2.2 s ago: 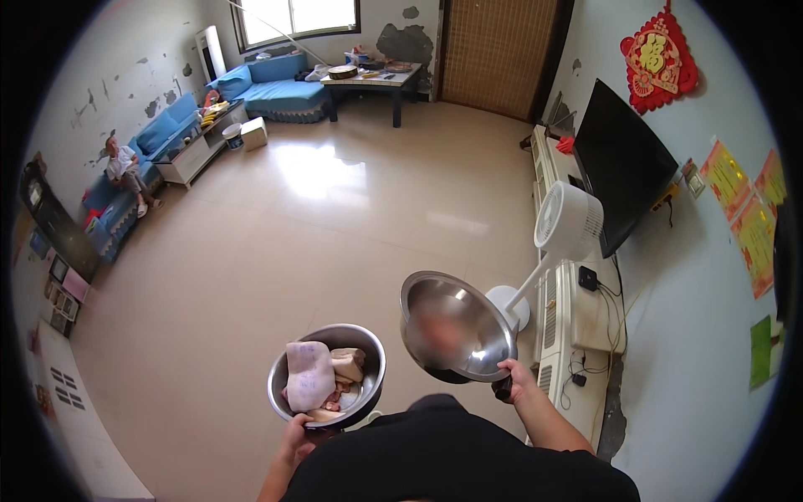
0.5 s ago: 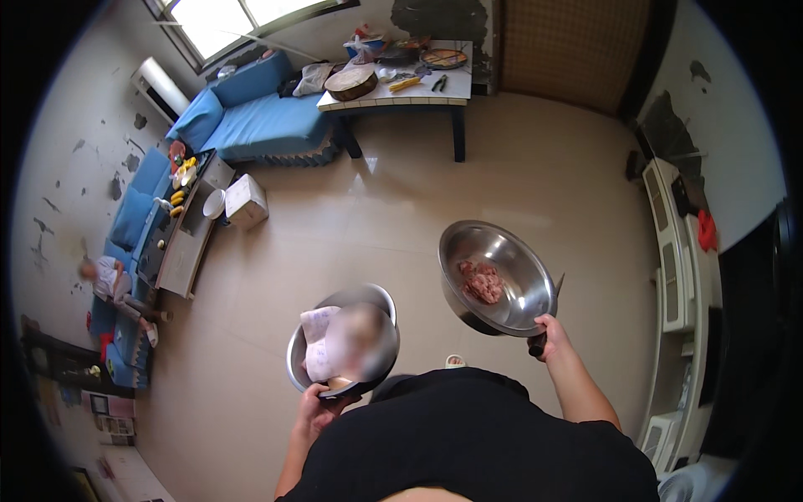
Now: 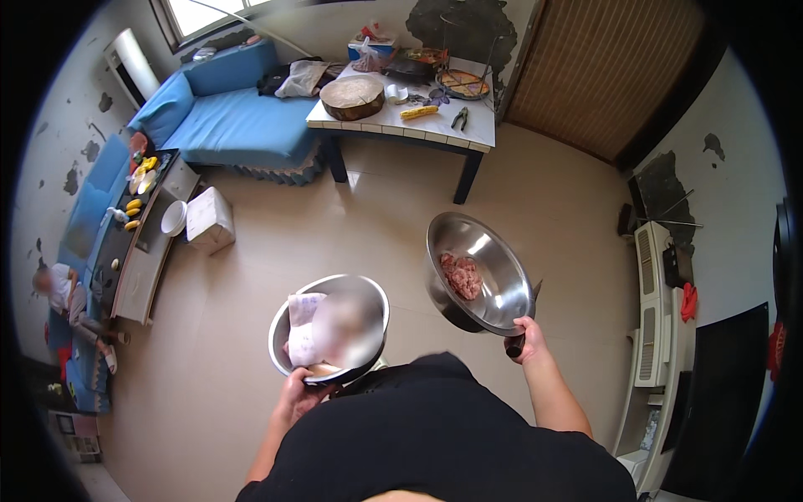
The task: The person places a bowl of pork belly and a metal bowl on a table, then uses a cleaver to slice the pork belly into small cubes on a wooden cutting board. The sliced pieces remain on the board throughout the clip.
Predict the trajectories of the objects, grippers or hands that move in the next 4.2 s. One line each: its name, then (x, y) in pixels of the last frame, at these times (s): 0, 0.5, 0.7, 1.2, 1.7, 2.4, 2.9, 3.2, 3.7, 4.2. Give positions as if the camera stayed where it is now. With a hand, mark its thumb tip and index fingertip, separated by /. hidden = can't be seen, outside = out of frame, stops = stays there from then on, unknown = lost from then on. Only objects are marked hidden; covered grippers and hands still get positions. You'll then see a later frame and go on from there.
steel bowl of pork belly: (329, 330) (310, 176) (309, 140) (306, 87) (318, 50) (347, 56) (350, 61) stops
steel bowl with meat scraps: (479, 274) (443, 176) (436, 142) (432, 121) (437, 110) (434, 103) stops
cleaver: (524, 320) (478, 210) (464, 174) (447, 143) (442, 133) (439, 124) (432, 115) (414, 104) (377, 91) (360, 90)
large pork belly chunk: hidden hidden hidden (321, 92) (330, 56) (356, 63) (361, 65) stops
small pork belly chunk: (324, 370) (287, 217) (292, 178) (289, 114) (301, 69) (327, 73) (340, 75) (344, 79) stops
left hand: (313, 370)/(328, 367) (277, 223)/(291, 232) (276, 183)/(290, 195) (277, 119)/(287, 130) (291, 70)/(299, 81) (329, 67)/(333, 75) (336, 76)/(340, 84) (338, 78)/(339, 93) (337, 100)/(336, 103) (325, 105)/(324, 111)
right hand: (517, 315)/(519, 319) (471, 215)/(471, 218) (460, 176)/(459, 179) (447, 151)/(446, 154) (443, 142)/(441, 144) (451, 140)/(440, 147) (432, 142)/(428, 146) (399, 136)/(402, 138) (377, 114)/(386, 114) (375, 106)/(381, 106)

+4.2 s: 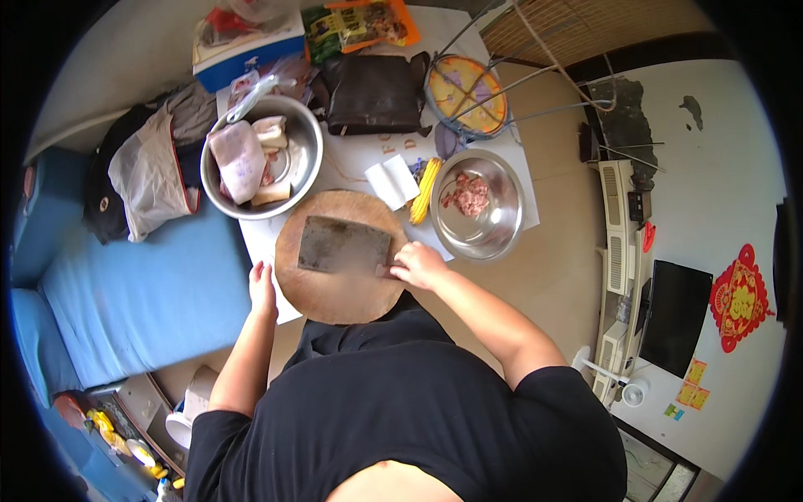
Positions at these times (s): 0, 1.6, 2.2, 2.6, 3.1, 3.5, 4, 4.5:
metal stool with blue cushion: (489, 85) (595, 205) (517, 381) (461, 386) (395, 384) (387, 358) (365, 357) (368, 358)
left hand: (266, 264)/(262, 260) (355, 278)/(350, 261) (472, 395)/(513, 374) (453, 410)/(462, 403) (416, 379)/(402, 364) (399, 335)/(393, 322) (369, 337)/(373, 318) (338, 358)/(339, 343)
right hand: (397, 267)/(404, 259) (652, 184)/(645, 178) (584, 360)/(579, 361) (523, 376)/(514, 375) (444, 433)/(438, 430) (416, 440)/(409, 438) (430, 428)/(426, 427) (402, 391)/(400, 387)

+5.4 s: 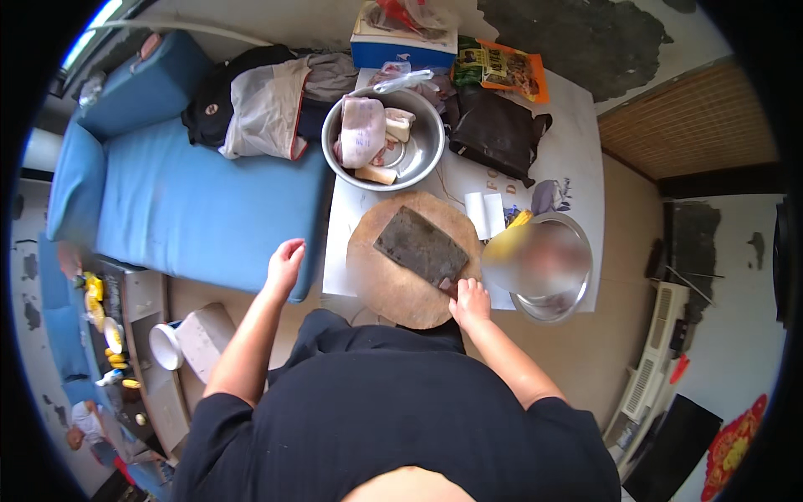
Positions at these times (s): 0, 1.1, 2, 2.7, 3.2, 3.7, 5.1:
cleaver: (424, 251) (423, 255) (431, 237) (494, 256) (486, 260) (440, 282) (424, 276)
large pork belly chunk: (399, 123) (401, 127) (354, 249) (401, 246) (414, 275) (414, 281) (412, 282)
small pork belly chunk: (375, 174) (375, 174) (341, 221) (388, 231) stops
left hand: (303, 247)/(304, 242) (393, 133)/(401, 115) (352, 239)/(364, 220) (395, 254)/(389, 234) (410, 286)/(405, 257) (408, 294)/(414, 285) (406, 293)/(413, 287)
right hand: (452, 302)/(462, 288) (446, 307)/(458, 298) (453, 286)/(467, 276) (482, 321)/(488, 309) (483, 310)/(479, 309) (467, 326)/(470, 322) (453, 311)/(458, 311)

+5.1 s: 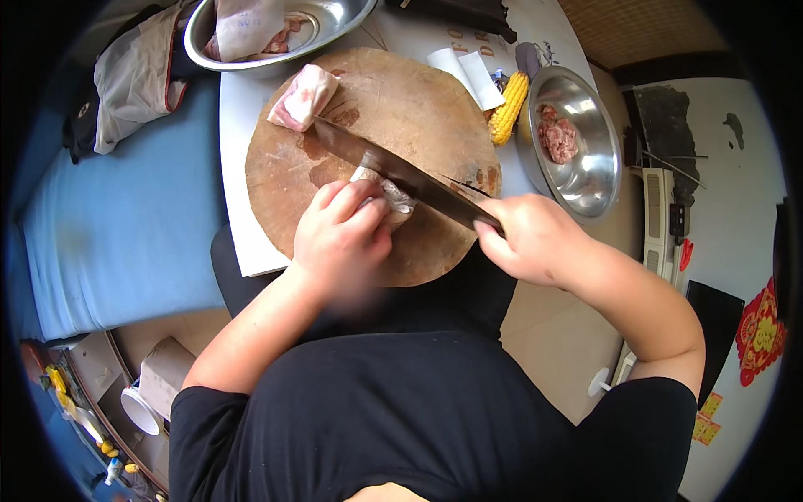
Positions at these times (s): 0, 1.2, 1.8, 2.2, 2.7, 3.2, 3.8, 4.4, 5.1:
cleaver: (401, 176) (402, 197) (377, 174) (405, 194) (402, 171) (359, 178) (336, 173) (401, 197) (370, 198)
large pork belly chunk: (383, 196) (378, 192) (372, 195) (376, 201) (365, 203) (364, 205) (366, 209) (357, 220) (358, 226)
left hand: (376, 225)/(385, 207) (371, 223)/(378, 207) (368, 223)/(377, 213) (367, 221)/(376, 215) (353, 233)/(357, 228) (358, 236)/(364, 223) (361, 238)/(365, 230) (352, 235)/(353, 232) (350, 234)/(354, 231)
right hand: (479, 230)/(483, 230) (485, 269)/(484, 254) (458, 240)/(464, 241) (473, 250)/(477, 250) (490, 263)/(482, 246) (439, 246)/(444, 242) (407, 230)/(419, 233) (485, 281)/(490, 278) (438, 262)/(449, 260)

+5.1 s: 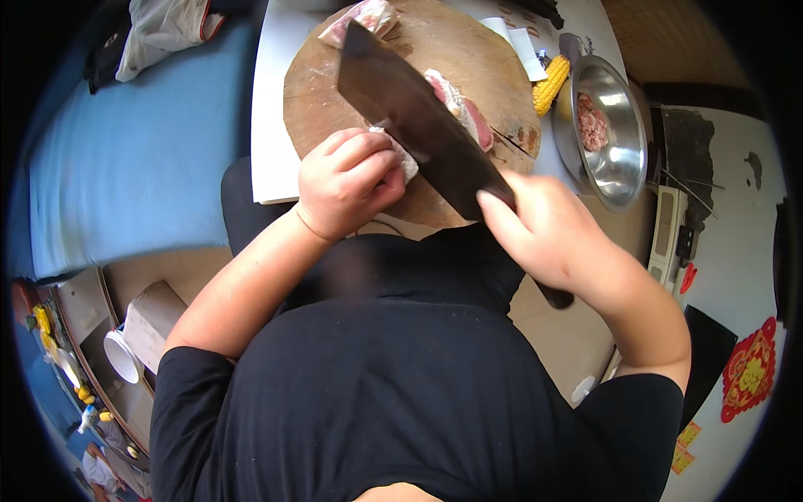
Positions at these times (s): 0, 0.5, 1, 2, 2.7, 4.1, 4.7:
cleaver: (423, 123) (422, 93) (441, 149) (361, 97) (572, 118) (567, 128) (568, 136)
large pork belly chunk: (399, 156) (395, 150) (396, 157) (429, 121) (428, 127) (421, 117) (410, 132)
left hand: (388, 163)/(395, 158) (387, 165)/(394, 159) (384, 167)/(390, 162) (385, 170)/(390, 164) (380, 150)/(408, 128) (347, 63)/(362, 33) (393, 155)/(430, 105)
right hand: (486, 198)/(491, 204) (477, 177)/(478, 180) (502, 246)/(504, 247) (417, 161)/(429, 164) (597, 180)/(581, 186) (580, 187)/(563, 193) (579, 196)/(565, 208)

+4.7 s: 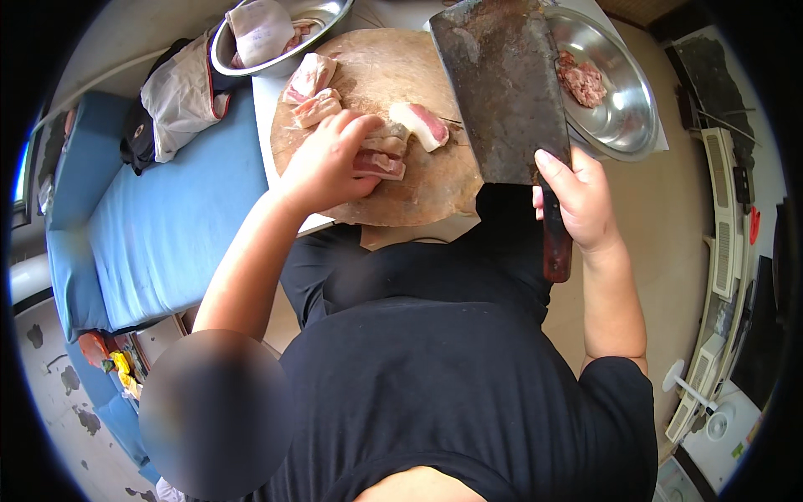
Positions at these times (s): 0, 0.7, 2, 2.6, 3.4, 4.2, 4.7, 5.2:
cleaver: (502, 94) (422, 128) (404, 131) (413, 142) (401, 126) (367, 128) (319, 116) (433, 118)
large pork belly chunk: (383, 149) (371, 146) (384, 149) (385, 151) (371, 157) (375, 158) (369, 155) (365, 158)
left hand: (368, 173)/(380, 122) (373, 164)/(349, 134) (374, 165)/(369, 154) (368, 169)/(367, 159) (369, 174)/(354, 158) (364, 172)/(358, 163) (364, 174)/(358, 165) (370, 173)/(346, 153)
right hand: (538, 150)/(534, 168) (488, 198)/(489, 191) (473, 191)/(482, 189) (477, 191)/(491, 191) (466, 167)/(478, 166) (437, 181)/(450, 181) (385, 154)/(393, 147) (501, 186)/(504, 174)

